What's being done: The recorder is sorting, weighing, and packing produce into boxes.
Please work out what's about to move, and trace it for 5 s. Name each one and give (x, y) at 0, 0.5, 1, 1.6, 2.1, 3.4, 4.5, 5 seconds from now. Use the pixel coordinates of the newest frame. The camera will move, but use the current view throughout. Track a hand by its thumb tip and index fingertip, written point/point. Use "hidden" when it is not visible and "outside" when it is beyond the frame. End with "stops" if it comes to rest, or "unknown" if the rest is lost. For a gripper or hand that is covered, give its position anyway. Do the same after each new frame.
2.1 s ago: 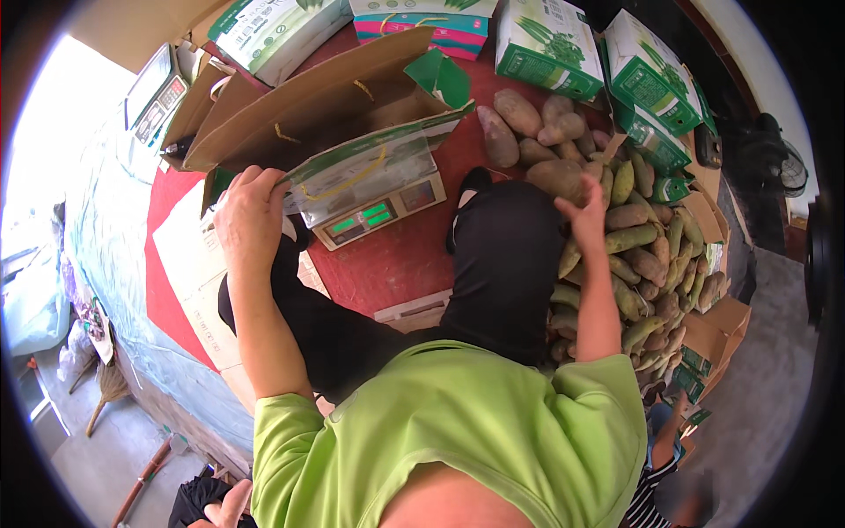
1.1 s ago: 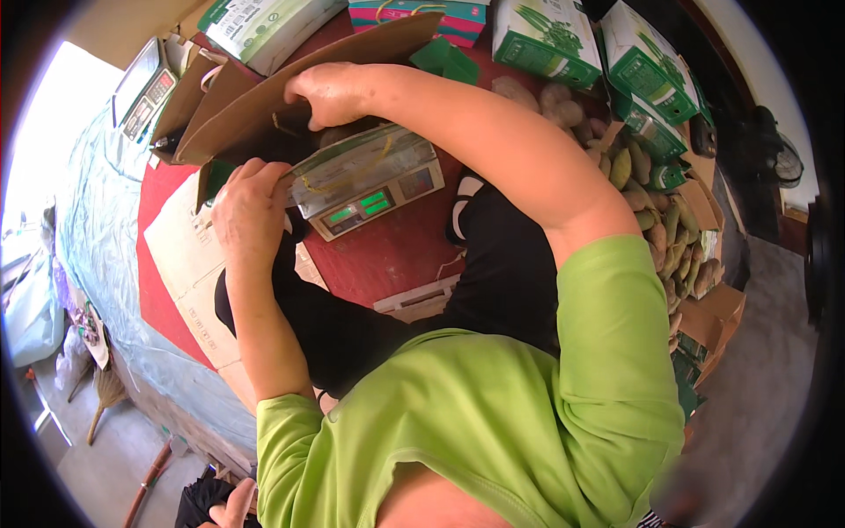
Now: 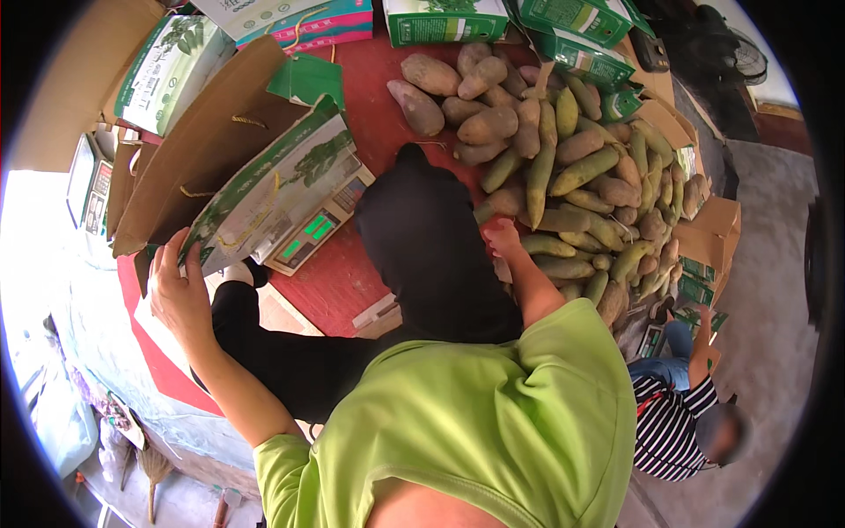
open green and white carton with yellow handles: (238, 169) (241, 160) (225, 167) (222, 176) (224, 178) (245, 164) (231, 179) (230, 190)
thick pale green radish: hidden hidden hidden (465, 75) (231, 115) hidden hidden hidden
long green radish: (539, 178) (539, 178) (539, 178) (539, 178) hidden (533, 181) (549, 173) (548, 145)
left hand: (190, 245)/(182, 232) (193, 241)/(184, 227) (191, 244)/(184, 231) (200, 246)/(196, 238) (200, 246)/(198, 241) (189, 238)/(178, 233) (215, 248)/(214, 237) (214, 237)/(216, 226)
right hand: (483, 233)/(493, 222) (479, 216)/(494, 203) (466, 205)/(475, 194) (496, 97)/(527, 57) (250, 109)/(240, 53) (517, 238)/(521, 232) (549, 198)/(551, 201) (570, 178)/(562, 178)

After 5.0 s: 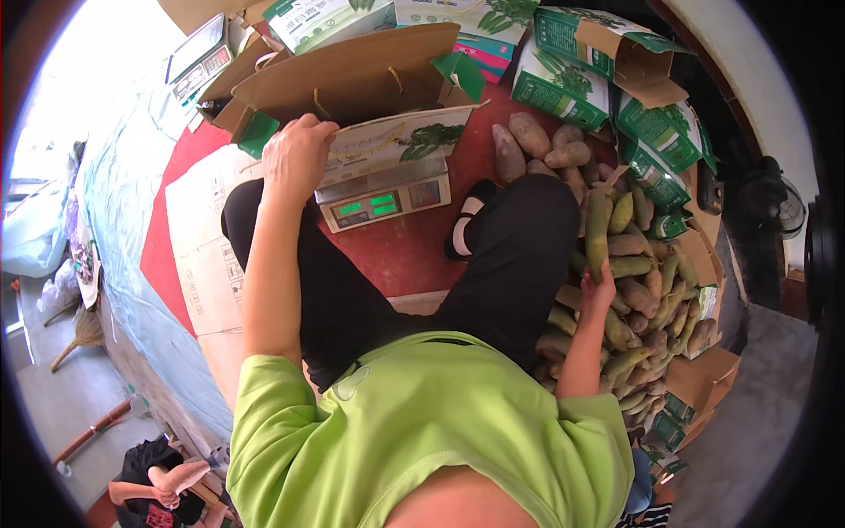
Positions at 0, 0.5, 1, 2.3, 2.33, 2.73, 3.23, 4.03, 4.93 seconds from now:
open green and white carton with yellow handles: (363, 112) (360, 113) (352, 114) (354, 109) (360, 107) (384, 113) (371, 107) (358, 112) (350, 105)
long green radish: (597, 231) (604, 130) (467, 78) hidden hidden hidden hidden hidden hidden
dull green radish: (581, 303) (581, 303) (581, 303) (581, 303) (581, 303) (581, 303) (573, 297) (569, 280) (386, 98)
left hand: (327, 136)/(332, 131) (333, 142)/(334, 136) (344, 155)/(349, 147) (315, 167)/(314, 132) (314, 168)/(311, 132) (320, 161)/(313, 127) (309, 166)/(304, 132) (318, 172)/(314, 140) (316, 174)/(316, 141)
right hand: (605, 261)/(598, 261) (643, 190)/(630, 179) (549, 102)/(531, 97) (545, 194)/(550, 186) (551, 220)/(556, 212) (496, 350)/(497, 350) (587, 305)/(611, 301) (577, 282)/(592, 269) (447, 74)/(457, 46)

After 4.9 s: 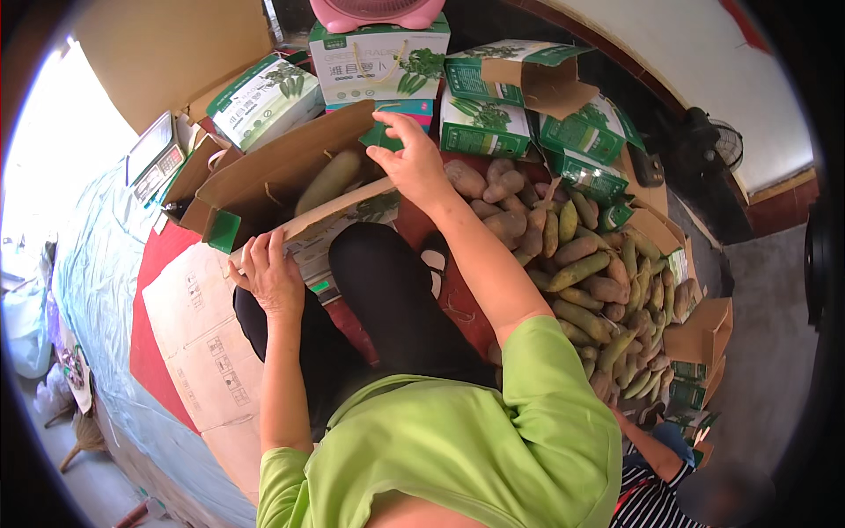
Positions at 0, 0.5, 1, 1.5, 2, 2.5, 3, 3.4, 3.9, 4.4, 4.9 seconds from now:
open green and white carton with yellow handles: (301, 191) (317, 189) (316, 190) (321, 189) (319, 186) (321, 185) (310, 194) (304, 197) (305, 197) (309, 190) (328, 187)
smooth green radish: (537, 335) (537, 335) (537, 335) (536, 337) (531, 338) (533, 336) (525, 329) (518, 259) (410, 145) (319, 191) (319, 191)
right hand: (376, 149)/(380, 122) (486, 323)/(489, 319) (475, 347)/(475, 343) (522, 343)/(528, 335) (549, 337)/(557, 335) (553, 341)/(563, 338) (539, 330)/(550, 325) (537, 271)/(551, 257) (434, 161)/(448, 129) (431, 200)/(437, 181) (473, 361)/(475, 356)

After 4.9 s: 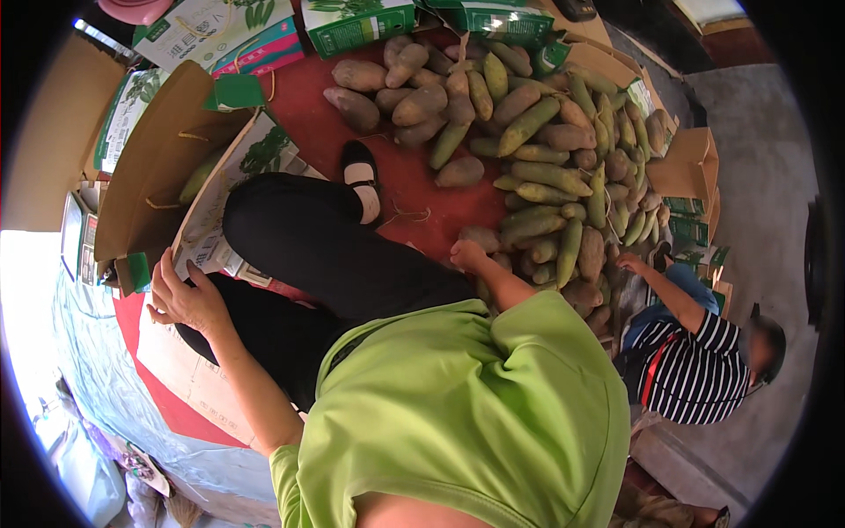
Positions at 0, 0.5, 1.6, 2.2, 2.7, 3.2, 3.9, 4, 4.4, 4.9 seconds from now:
open green and white carton with yellow handles: (198, 172) (197, 170) (177, 197) (176, 201) (172, 208) (183, 200) (196, 175) (195, 176) (183, 186) (181, 210)
dark green radish: (532, 227) (533, 225) (436, 162) (131, 89) hidden hidden hidden hidden hidden hidden
green radish with thin root: (569, 251) (569, 251) (569, 251) (569, 251) (569, 251) (569, 251) (569, 251) (569, 251) (571, 241) (546, 239)
left hand: (186, 264)/(166, 249) (183, 262)/(164, 249) (193, 263)/(172, 249) (195, 265)/(174, 248) (194, 268)/(172, 248) (193, 262)/(171, 244) (163, 273)/(140, 264) (165, 272)/(142, 263) (168, 272)/(147, 263) (171, 274)/(149, 264)
right hand: (449, 257)/(450, 250) (486, 235)/(487, 225) (450, 168)/(458, 142) (107, 133)/(86, 68) (181, 171)/(177, 157) (449, 194)/(448, 186) (520, 224)/(521, 217) (543, 225)/(548, 216) (558, 258)/(575, 262) (551, 228)/(548, 235)

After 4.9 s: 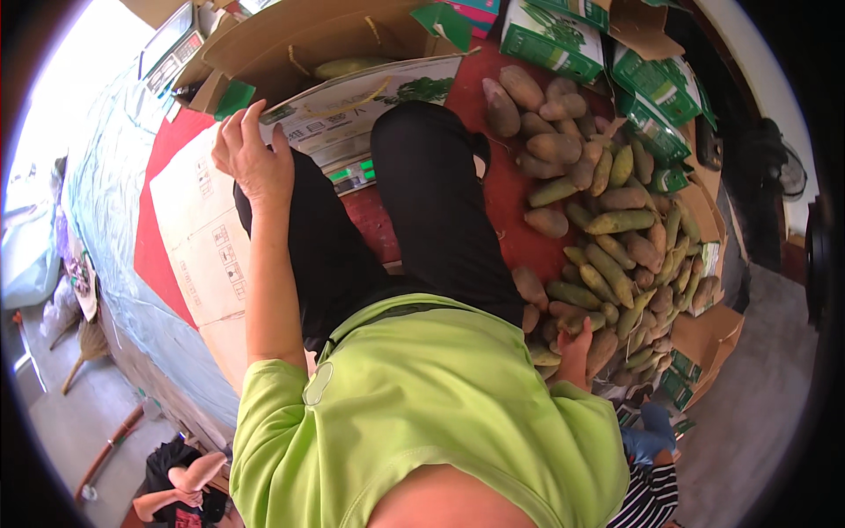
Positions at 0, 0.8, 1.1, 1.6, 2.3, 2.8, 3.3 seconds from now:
green radish with thin root: (581, 321) (436, 13) (340, 5) (296, 61) stops
right hand: (583, 315)/(576, 319) (497, 21)/(452, 34) outside/(353, 14) (442, 27)/(420, 27) (505, 248)/(507, 254) (499, 195)/(498, 192) (475, 19)/(475, 24)

